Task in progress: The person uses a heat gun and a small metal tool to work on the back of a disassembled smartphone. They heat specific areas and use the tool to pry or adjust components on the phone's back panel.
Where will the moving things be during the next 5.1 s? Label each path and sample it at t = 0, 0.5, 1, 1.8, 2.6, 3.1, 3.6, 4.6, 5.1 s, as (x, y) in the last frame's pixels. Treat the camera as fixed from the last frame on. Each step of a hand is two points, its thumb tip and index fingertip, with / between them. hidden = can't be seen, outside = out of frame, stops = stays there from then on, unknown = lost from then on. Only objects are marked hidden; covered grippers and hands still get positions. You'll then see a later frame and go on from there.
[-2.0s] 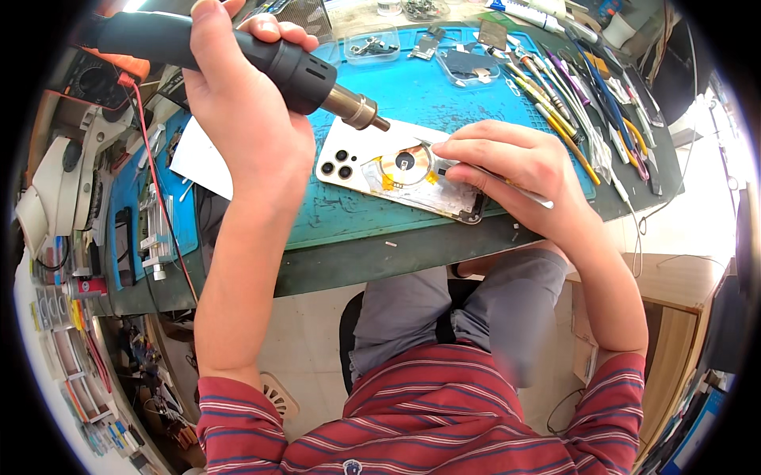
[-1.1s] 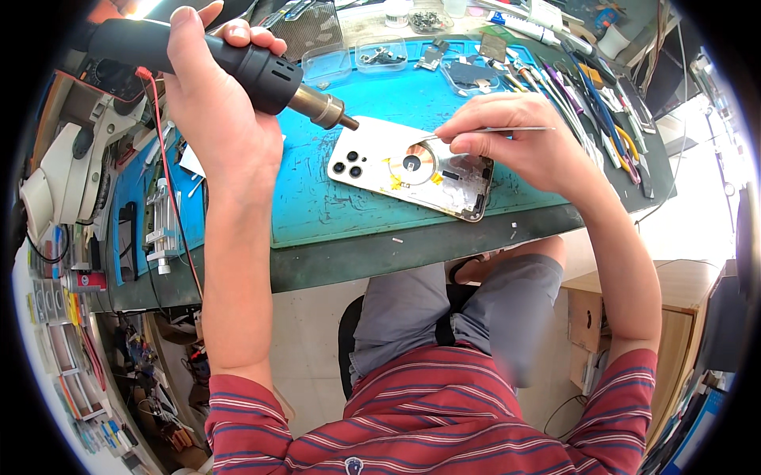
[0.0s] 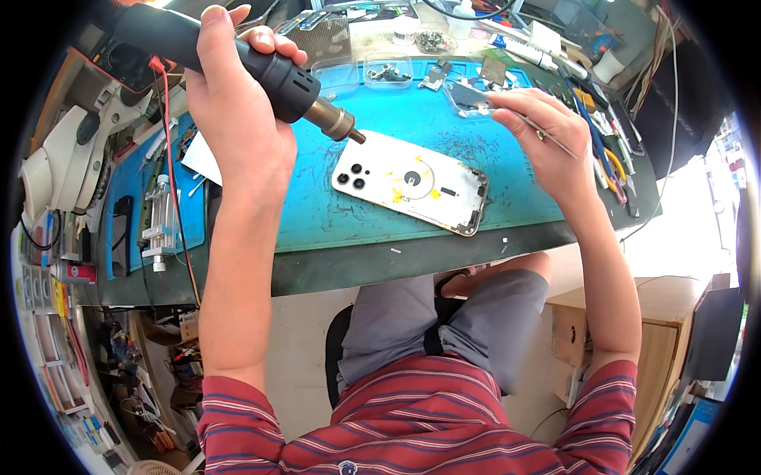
black heat gun: (247, 67) (250, 66) (265, 72) (256, 70) (208, 71) (222, 74) (253, 70) (283, 61) (237, 69)
yellow-handled pry knife: hidden (521, 181) (486, 210) (511, 198) (554, 173) (545, 158) (465, 170) (440, 166) (430, 163)
left hand: (212, 19)/(246, 17) (210, 21)/(243, 18) (205, 16)/(245, 18) (192, 14)/(236, 14) (175, 24)/(216, 14) (186, 13)/(244, 6) (214, 20)/(256, 16) (304, 34)/(316, 31) (205, 29)/(235, 19)
right hand: (493, 121)/(491, 102) (511, 149)/(474, 122) (476, 180)/(422, 135) (481, 212)/(489, 140) (578, 130)/(578, 122) (555, 173)/(555, 158) (489, 190)/(461, 162) (461, 178)/(434, 155) (448, 174)/(420, 147)

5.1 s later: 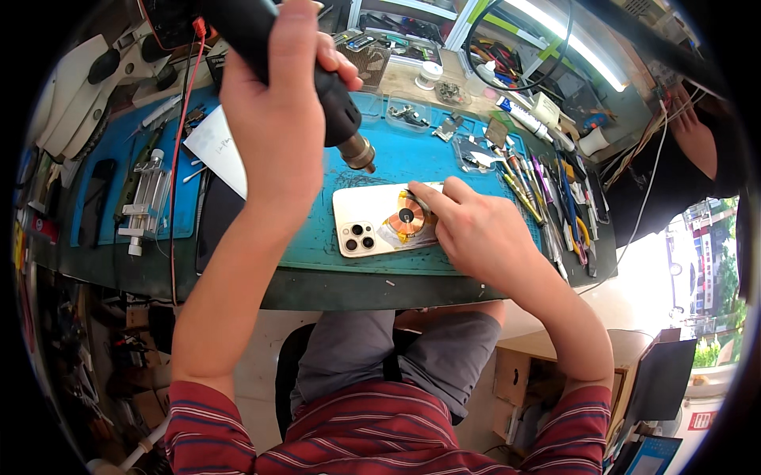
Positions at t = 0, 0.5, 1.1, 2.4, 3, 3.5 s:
black heat gun: (300, 69) (237, 65) (280, 76) (324, 99) (339, 91) (339, 89)
yellow-handled pry knife: (426, 205) (511, 161) (462, 197) (466, 218) stops
left hand: (293, 13)/(313, 15) (197, 1)/(243, 0) (241, 7)/(281, 12) (311, 47)/(335, 52) (364, 66)/(374, 66) (370, 69)/(380, 66)
right hand: (443, 220)/(422, 190) (499, 162)/(489, 142) (480, 211)/(467, 192) (492, 235)/(480, 217) stops

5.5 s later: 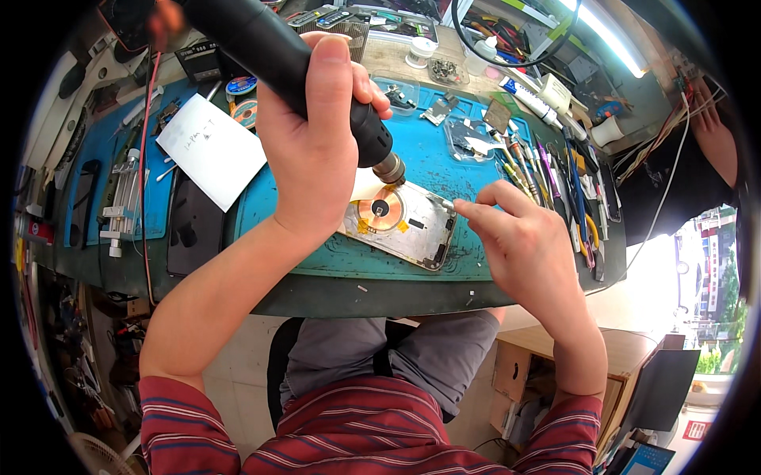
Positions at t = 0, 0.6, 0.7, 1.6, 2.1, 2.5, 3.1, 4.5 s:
black heat gun: (297, 78) (297, 78) (297, 78) (295, 76) (296, 76) (296, 75) (298, 74) (214, 66)
yellow-handled pry knife: (453, 207) (450, 206) (449, 206) (449, 204) (448, 203) (448, 203) (444, 201) (507, 149)
right hand: (488, 227)/(464, 209) (478, 227)/(460, 210) (481, 224)/(463, 207) (473, 222)/(458, 208) (473, 220)/(456, 205) (469, 218)/(453, 205) (465, 216)/(449, 203) (513, 143)/(499, 124)

